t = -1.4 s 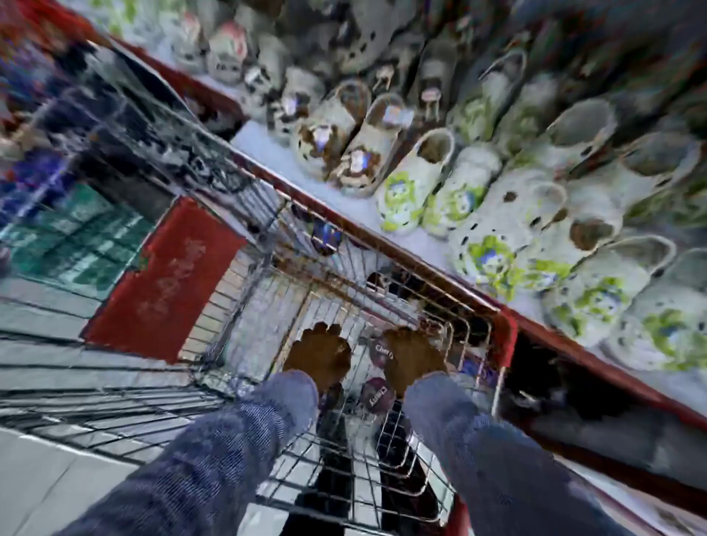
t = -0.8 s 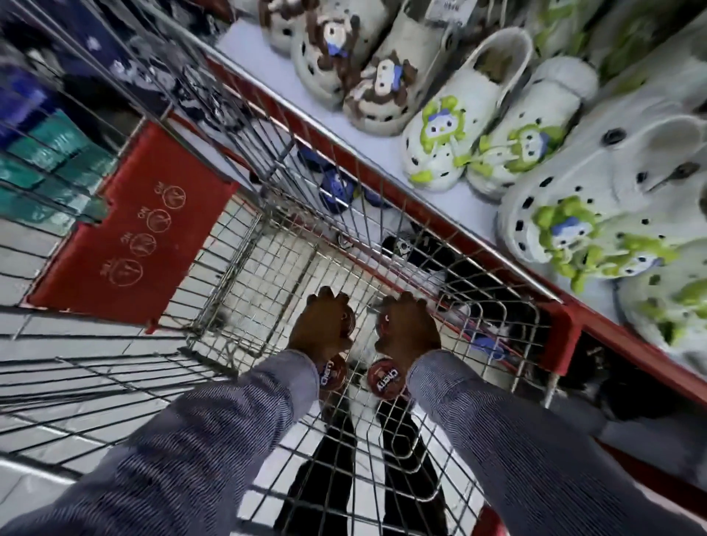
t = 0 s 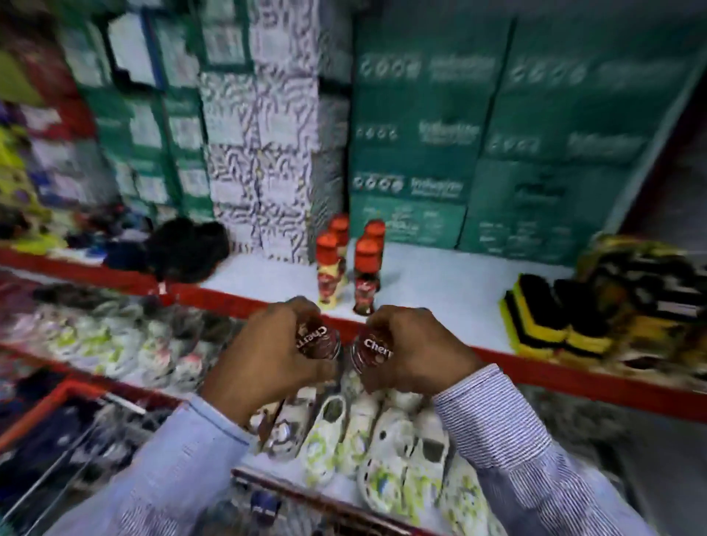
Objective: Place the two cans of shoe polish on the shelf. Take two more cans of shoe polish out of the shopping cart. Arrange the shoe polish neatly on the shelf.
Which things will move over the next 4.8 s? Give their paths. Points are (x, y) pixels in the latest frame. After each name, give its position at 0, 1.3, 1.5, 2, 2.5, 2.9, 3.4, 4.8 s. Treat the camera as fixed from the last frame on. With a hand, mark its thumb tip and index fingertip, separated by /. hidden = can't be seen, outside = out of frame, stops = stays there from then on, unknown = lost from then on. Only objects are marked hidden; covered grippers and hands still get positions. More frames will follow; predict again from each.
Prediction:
round dark red Cherry shoe polish tin: (318, 340) (416, 293) stops
round dark red Cherry shoe polish tin: (373, 348) (467, 297) stops
round dark red Cherry shoe polish tin: outside outside outside outside outside outside (280, 484) (421, 319)
round dark red Cherry shoe polish tin: outside outside outside outside outside outside (331, 462) (467, 321)
left hand: (335, 373)/(325, 328) (407, 308)/(431, 287) (367, 366)/(385, 350) outside outside outside (294, 529)/(293, 469) (440, 303)/(419, 282)
right hand: (362, 388)/(363, 338) (462, 313)/(456, 275) (441, 372)/(428, 331) outside outside outside (325, 508)/(329, 446) (457, 310)/(469, 310)

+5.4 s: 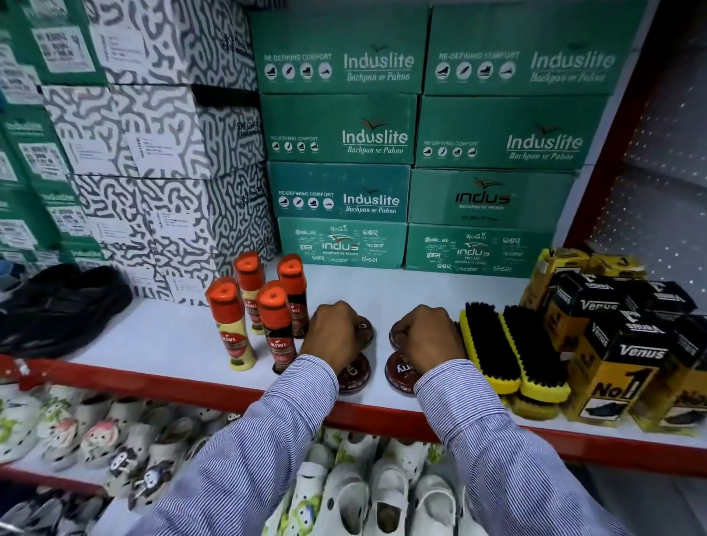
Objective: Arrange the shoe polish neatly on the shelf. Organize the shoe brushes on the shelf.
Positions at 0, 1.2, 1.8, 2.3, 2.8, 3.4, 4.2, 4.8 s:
left hand: (366, 330)/(359, 328) (378, 372)/(375, 360) (383, 373)/(377, 360) (381, 374)/(374, 361) (376, 330)/(368, 326) (379, 331)/(372, 325) (383, 332)/(375, 325) (382, 323)/(373, 280)
right hand: (405, 336)/(399, 340) (395, 377)/(389, 375) (400, 379)/(390, 375) (399, 375)/(389, 372) (403, 335)/(394, 335) (400, 335)/(393, 336) (403, 335)/(395, 338) (420, 320)/(422, 276)

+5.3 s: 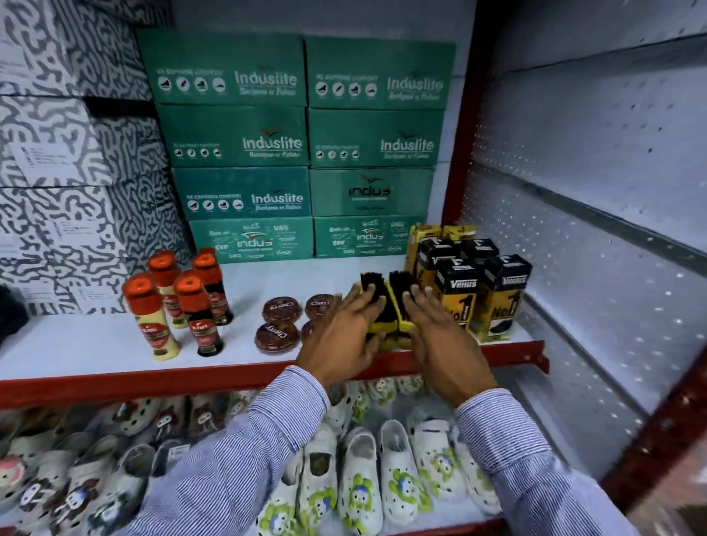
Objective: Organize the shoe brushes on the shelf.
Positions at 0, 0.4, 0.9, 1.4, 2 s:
right hand: (413, 327)/(406, 289) (424, 329)/(403, 292) (423, 321)/(399, 291) (426, 321)/(400, 291) (428, 324)/(400, 286)

